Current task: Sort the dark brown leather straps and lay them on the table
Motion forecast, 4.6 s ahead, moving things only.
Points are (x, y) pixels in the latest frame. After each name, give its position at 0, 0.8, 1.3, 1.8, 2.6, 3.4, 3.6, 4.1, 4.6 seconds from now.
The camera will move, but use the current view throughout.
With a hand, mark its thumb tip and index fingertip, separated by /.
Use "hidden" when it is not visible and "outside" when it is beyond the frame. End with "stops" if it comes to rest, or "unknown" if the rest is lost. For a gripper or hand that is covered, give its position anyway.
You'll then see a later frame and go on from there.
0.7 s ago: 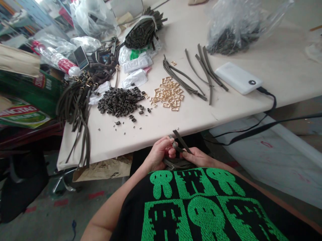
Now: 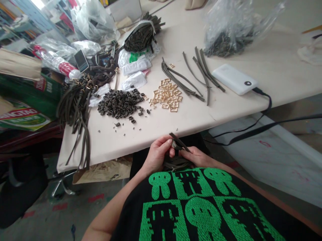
dark brown leather strap: (179, 145) (182, 145) (180, 145) (180, 144) (179, 147) (177, 144) (177, 147) (177, 152) (176, 149)
left hand: (174, 139)/(176, 135) (174, 139)/(177, 137) (172, 140)/(170, 132) (176, 144)/(175, 141) (177, 148)/(178, 148) (169, 140)/(167, 139) (173, 138)/(174, 140) (175, 139)/(176, 145) (176, 142)/(174, 141)
right hand: (180, 151)/(177, 160) (182, 151)/(174, 153) (180, 150)/(179, 159) (180, 151)/(176, 153) (181, 152)/(173, 150) (177, 153)/(173, 158) (177, 156)/(171, 160) (177, 157)/(175, 163) (179, 153)/(176, 158)

